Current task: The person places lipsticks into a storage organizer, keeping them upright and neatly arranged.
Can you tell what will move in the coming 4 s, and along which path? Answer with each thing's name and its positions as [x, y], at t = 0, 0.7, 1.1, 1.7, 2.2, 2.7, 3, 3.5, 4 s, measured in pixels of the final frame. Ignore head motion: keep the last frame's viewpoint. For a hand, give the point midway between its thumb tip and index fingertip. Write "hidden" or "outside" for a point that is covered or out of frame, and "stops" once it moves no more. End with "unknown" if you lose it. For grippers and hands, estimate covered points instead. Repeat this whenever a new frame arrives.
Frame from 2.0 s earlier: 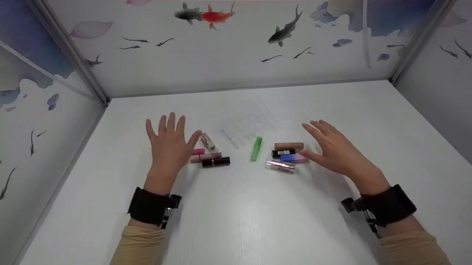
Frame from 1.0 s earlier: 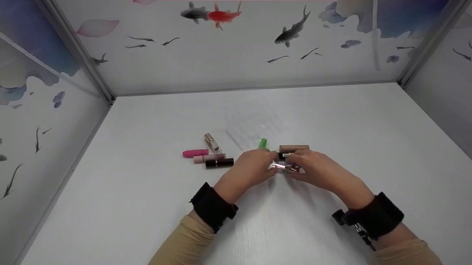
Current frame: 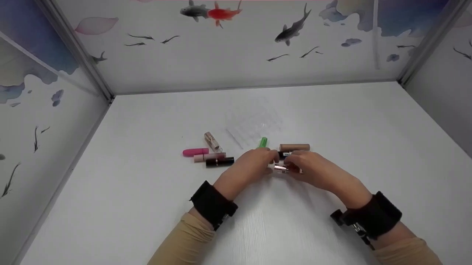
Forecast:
shiny silver-gold lipstick: [283, 169] [265, 133] [263, 115] [254, 106] [247, 111] [244, 121] [244, 121] [244, 125] [245, 130]
left hand: [277, 165] [264, 133] [263, 120] [257, 108] [252, 112] [250, 122] [249, 122] [250, 125] [249, 127]
right hand: [292, 172] [273, 135] [269, 115] [261, 104] [255, 114] [253, 122] [252, 123] [252, 128] [250, 130]

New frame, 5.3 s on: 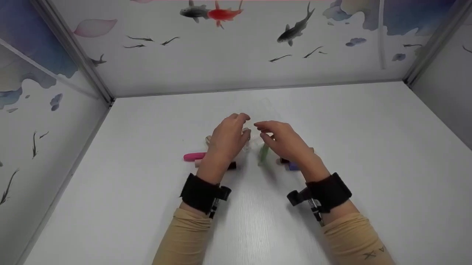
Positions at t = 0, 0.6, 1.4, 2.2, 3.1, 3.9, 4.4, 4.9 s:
green lipstick tube: [263, 154] [265, 152] [266, 153] [268, 152] [267, 143] [263, 125] [259, 125] [255, 127]
left hand: [253, 126] [269, 151] [267, 157] [269, 158] [269, 143] [268, 118] [264, 118] [261, 119]
right hand: [261, 131] [271, 145] [269, 149] [270, 149] [269, 145] [264, 126] stops

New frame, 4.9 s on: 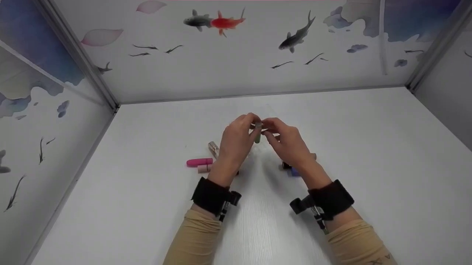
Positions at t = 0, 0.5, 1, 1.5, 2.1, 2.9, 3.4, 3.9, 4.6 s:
green lipstick tube: [257, 133] [256, 136] [256, 139] [255, 141] [256, 145] [255, 146] [255, 143] stops
left hand: [263, 125] [262, 128] [261, 129] [260, 130] [259, 131] [260, 133] [272, 133] [292, 155] [295, 158]
right hand: [266, 128] [264, 131] [263, 133] [262, 135] [262, 137] [264, 137] [287, 143] [308, 151] [302, 155]

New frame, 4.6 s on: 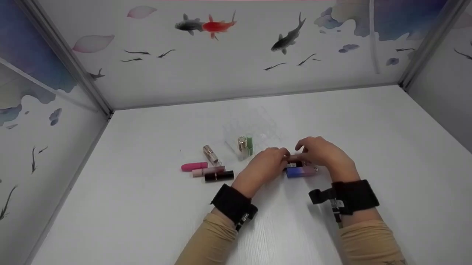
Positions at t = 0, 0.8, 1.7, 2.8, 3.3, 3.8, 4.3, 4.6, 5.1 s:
tan lipstick tube: [297, 157] [290, 152] [272, 135] [262, 133] [258, 128] [261, 126] [260, 126] [254, 127] [250, 129]
left hand: [290, 159] [286, 151] [274, 128] [270, 123] [264, 126] [269, 126] [270, 125] [267, 123] [264, 124]
right hand: [297, 156] [295, 151] [280, 139] [268, 135] [274, 129] [277, 120] [274, 122] [272, 124] [268, 127]

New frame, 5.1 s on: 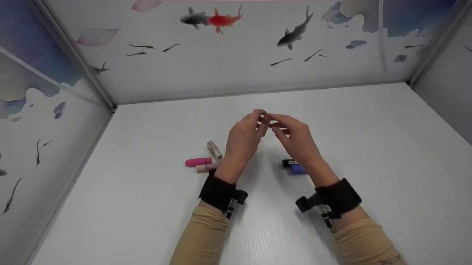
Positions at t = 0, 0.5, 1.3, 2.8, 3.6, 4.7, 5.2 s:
tan lipstick tube: [265, 123] [263, 127] [262, 132] stops
black lipstick with white label: [289, 163] [289, 163] [289, 163] [289, 163] [289, 163] [289, 163] [302, 162]
left hand: [269, 120] [267, 122] [266, 122] [264, 127] [265, 125] [292, 149] [293, 161]
right hand: [274, 123] [270, 127] [269, 130] [268, 133] [269, 134] [301, 147] [308, 159]

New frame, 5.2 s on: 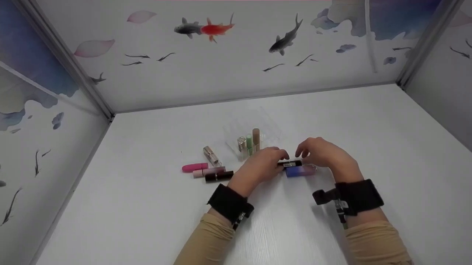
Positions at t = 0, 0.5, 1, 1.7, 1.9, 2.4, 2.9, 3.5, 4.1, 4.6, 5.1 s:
black lipstick with white label: [290, 163] [290, 164] [286, 160] [277, 142] [273, 135] [268, 129] [263, 129] [262, 132] stops
left hand: [287, 163] [286, 165] [282, 161] [278, 143] [278, 136] [274, 124] [267, 124] [267, 126] [265, 128] stops
right hand: [303, 161] [303, 163] [297, 161] [289, 137] [285, 129] [278, 124] [272, 128] [271, 132] [270, 134] stops

